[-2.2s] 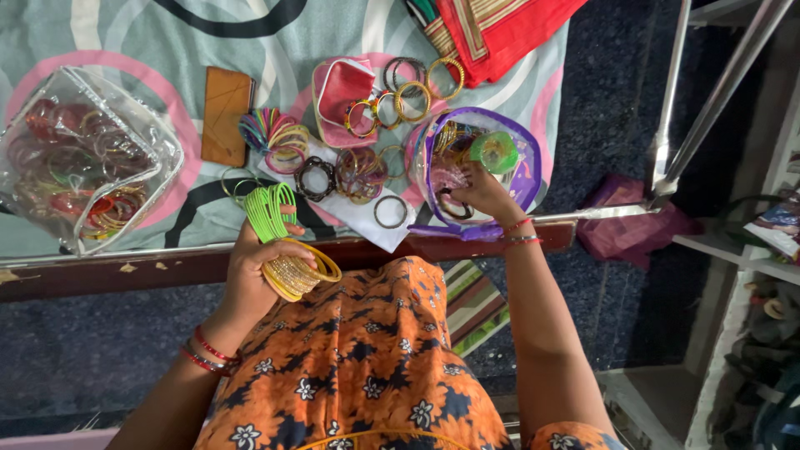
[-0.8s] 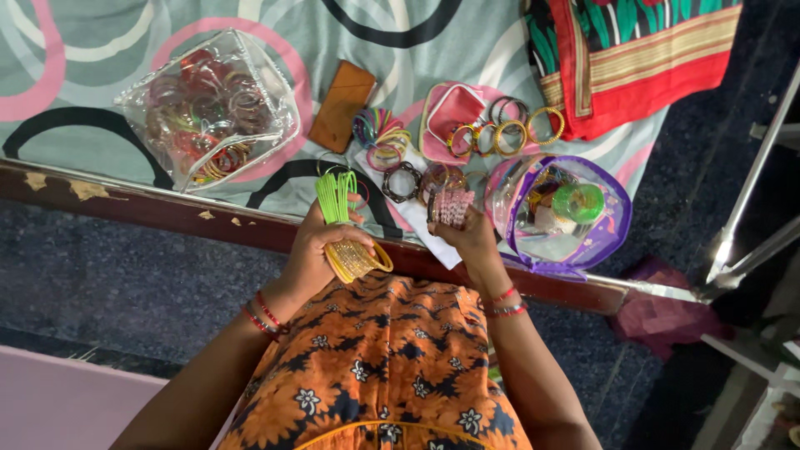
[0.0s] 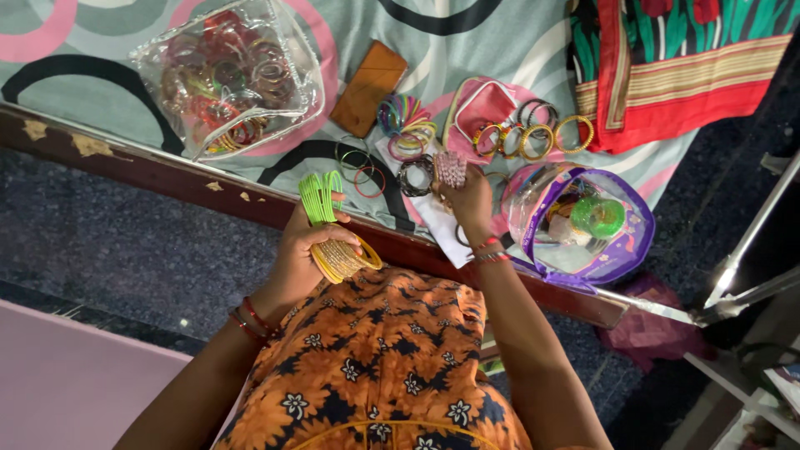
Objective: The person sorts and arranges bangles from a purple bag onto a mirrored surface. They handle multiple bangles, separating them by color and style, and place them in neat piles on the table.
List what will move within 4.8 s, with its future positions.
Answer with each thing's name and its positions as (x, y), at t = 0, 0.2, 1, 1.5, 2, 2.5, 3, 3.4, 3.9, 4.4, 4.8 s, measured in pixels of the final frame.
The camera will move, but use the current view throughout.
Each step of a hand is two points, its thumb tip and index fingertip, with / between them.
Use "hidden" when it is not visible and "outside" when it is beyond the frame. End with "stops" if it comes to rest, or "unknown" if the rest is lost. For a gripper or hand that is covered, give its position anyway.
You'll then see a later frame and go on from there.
bunch of lime green and yellow-gold bangles: (332, 230) (334, 228) (359, 230) (355, 229) (300, 230) (286, 251) (304, 242) (350, 227) (404, 234) (428, 255) (426, 261)
stack of pink bangles: (450, 170) (455, 189) (420, 244) (415, 247) (419, 230) (416, 212) (414, 211) (377, 199) stops
stack of glittery green bangles: (599, 216) (599, 216) (599, 216) (599, 216) (599, 216) (599, 216) (599, 216) (599, 216) (588, 213) (575, 216) (516, 227)
left hand: (356, 248)/(358, 241) (357, 248)/(356, 242) (386, 262)/(386, 243) (381, 253)/(377, 242) (314, 234)/(309, 221) (308, 261)/(293, 243) (327, 249)/(319, 233) (364, 243)/(356, 225) (404, 229)/(412, 214) (455, 279)/(443, 252) (447, 279)/(442, 262)
right hand: (438, 188)/(448, 172) (444, 204)/(446, 187) (406, 275)/(404, 257) (404, 274)/(402, 263) (418, 252)/(426, 249) (422, 228)/(415, 224) (440, 241)/(422, 214) (491, 252)/(489, 235) (571, 250)/(557, 238) (576, 257)/(562, 239) (521, 251)/(511, 246)

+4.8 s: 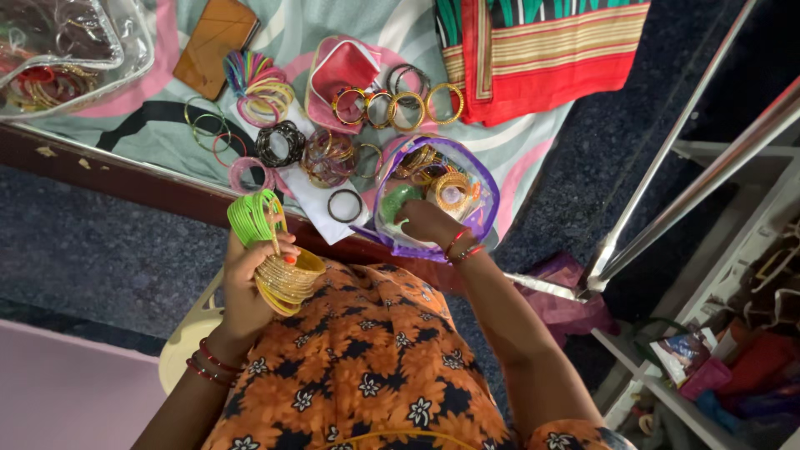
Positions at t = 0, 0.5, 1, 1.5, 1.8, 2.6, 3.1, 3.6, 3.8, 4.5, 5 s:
bunch of lime green and yellow-gold bangles: (272, 251) (272, 251) (263, 248) (244, 251) (245, 253) (273, 258) (248, 243) (275, 259) (293, 259) (274, 254) (268, 255)
dark patterned bangles: hidden hidden hidden hidden hidden (325, 225) (313, 235) (329, 215) (327, 212) (294, 221) (286, 222)
stack of orange-gold bangles: (451, 191) (448, 188) (445, 185) hidden hidden (420, 197) (420, 197) (420, 197) (420, 197) (440, 183) (440, 181)
left hand: (300, 269)/(291, 251) (300, 269)/(292, 249) (293, 263)/(281, 246) (275, 268)/(248, 247) (280, 269)/(269, 245) (299, 284)/(295, 261) (269, 258)/(269, 259) (297, 290)/(288, 289) (306, 284)/(297, 289) (297, 260)/(282, 275) (296, 262)/(278, 273)
right hand: (405, 228)/(396, 223) (431, 176)/(426, 144) (435, 218)/(432, 205) (396, 174)/(395, 157) (404, 192)/(399, 180) (331, 239)/(318, 212) (331, 236)/(318, 217) (350, 199)/(339, 192) (338, 193)/(329, 188) (448, 182)/(444, 163) (443, 203)/(445, 175)

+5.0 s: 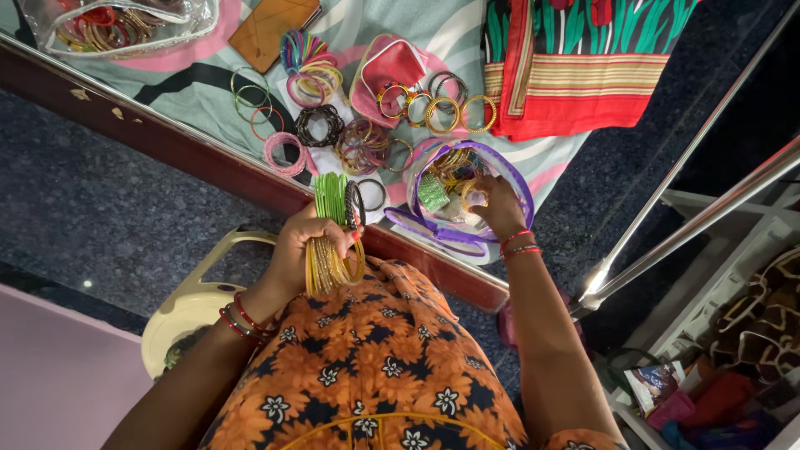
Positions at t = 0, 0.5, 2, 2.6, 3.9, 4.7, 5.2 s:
bunch of lime green and yellow-gold bangles: (331, 235) (340, 236) (363, 238) (335, 238) stops
dark patterned bangles: (354, 205) (363, 208) (388, 212) (359, 211) stops
stack of orange-gold bangles: (472, 191) (472, 195) (467, 205) (461, 209) (450, 209) (461, 211) (458, 210)
left hand: (355, 245)/(339, 254) (362, 252)/(348, 257) (381, 249)/(372, 257) (353, 251)/(344, 260) stops
right hand: (472, 212)/(478, 186) (469, 210)/(475, 189) (470, 211)/(468, 192) (476, 212)/(475, 200) (471, 233)/(457, 195) (458, 216)/(462, 204) (484, 204)/(471, 196)

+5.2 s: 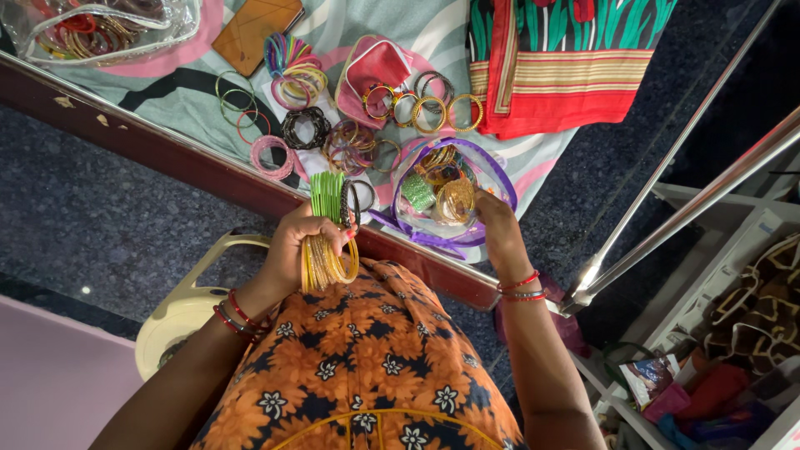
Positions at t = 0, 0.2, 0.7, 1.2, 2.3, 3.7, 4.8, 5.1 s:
stack of orange-gold bangles: (455, 201) (455, 202) (456, 193) (464, 191) (410, 209) (419, 216) stops
right hand: (480, 197)/(467, 190) (466, 203)/(462, 188) (477, 200)/(466, 192) (466, 209)/(462, 191) (407, 223)/(410, 211) (474, 189)/(482, 181) (444, 225)/(456, 191) (453, 229)/(449, 198)

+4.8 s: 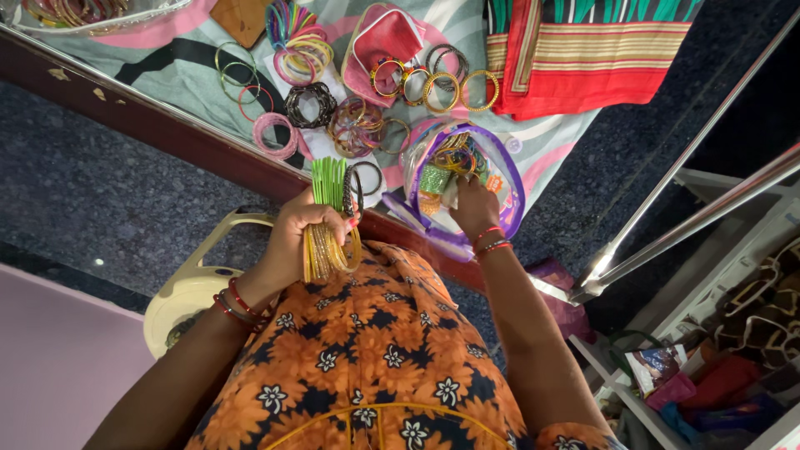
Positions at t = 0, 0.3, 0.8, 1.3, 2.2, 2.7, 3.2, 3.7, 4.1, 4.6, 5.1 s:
bunch of lime green and yellow-gold bangles: (330, 220) (330, 219) (327, 216) (330, 217) (326, 212) (326, 213) (325, 212) (329, 210) (337, 194) (244, 169) (193, 111)
dark patterned bangles: (354, 191) (354, 190) (350, 188) (354, 190) (350, 183) (348, 185) (346, 184) (350, 184) (357, 164) (256, 131) (207, 72)
small bunch of thin multicolored bangles: hidden hidden hidden hidden (478, 150) (477, 152) (467, 177) (441, 191) (417, 183) (402, 146) (387, 147)
left hand: (349, 229)/(341, 242) (348, 231)/(340, 242) (343, 227)/(337, 240) (344, 226)/(340, 239) (353, 226)/(339, 234) (350, 227)/(337, 235) (348, 228)/(337, 234) (344, 225)/(338, 233) (340, 183)/(346, 207) (264, 167)/(259, 172) (203, 100)/(204, 113)
right hand: (449, 213)/(463, 178) (458, 218)/(454, 185) (486, 195)/(480, 173) (467, 182)/(476, 169) (478, 165)/(491, 143) (478, 165)/(485, 156) (472, 194)/(473, 191) (444, 213)/(440, 201) (421, 208)/(413, 195) (407, 167)/(403, 162) (391, 169)/(389, 164)

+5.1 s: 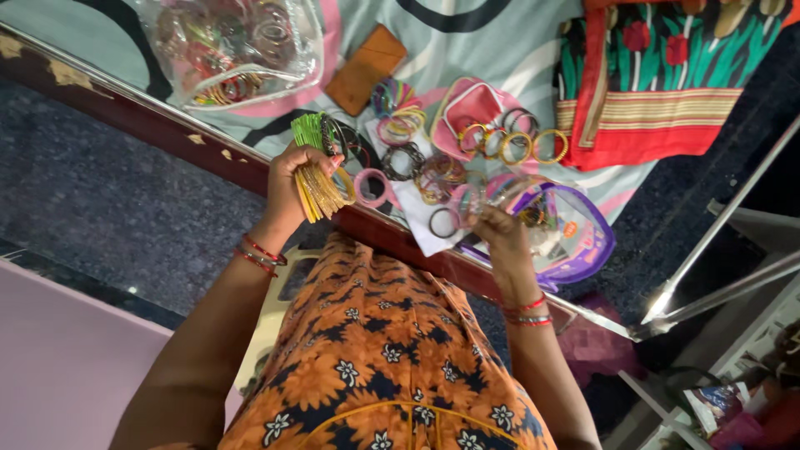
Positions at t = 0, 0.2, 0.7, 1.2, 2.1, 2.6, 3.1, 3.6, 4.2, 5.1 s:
bunch of lime green and yellow-gold bangles: (318, 167) (315, 159) (297, 164) (287, 173) (316, 165) (337, 174) (338, 175) (336, 175) (365, 169) (357, 184)
dark patterned bangles: (332, 138) (331, 129) (311, 134) (300, 142) (337, 141) (363, 151) (360, 151) (356, 151) (389, 149) (384, 163)
small bunch of thin multicolored bangles: (469, 200) (427, 190) (407, 170) (411, 166) (408, 160) (397, 171) (433, 152) (467, 94) (452, 142) (447, 216)
left hand: (326, 159)/(326, 169) (324, 152)/(324, 162) (311, 164)/(307, 174) (307, 174)/(299, 182) (326, 166)/(320, 180) (336, 162)/(338, 185) (350, 175)/(342, 187) (350, 184)/(344, 189) (367, 158)/(366, 183) (368, 189)/(357, 202)
right hand: (472, 219)/(470, 215) (440, 205)/(436, 203) (410, 186)/(408, 182) (417, 176)/(413, 178) (413, 179)/(415, 174) (391, 190)/(391, 189) (435, 169)/(435, 164) (459, 108)/(464, 107) (446, 155)/(459, 135) (448, 223)/(441, 215)

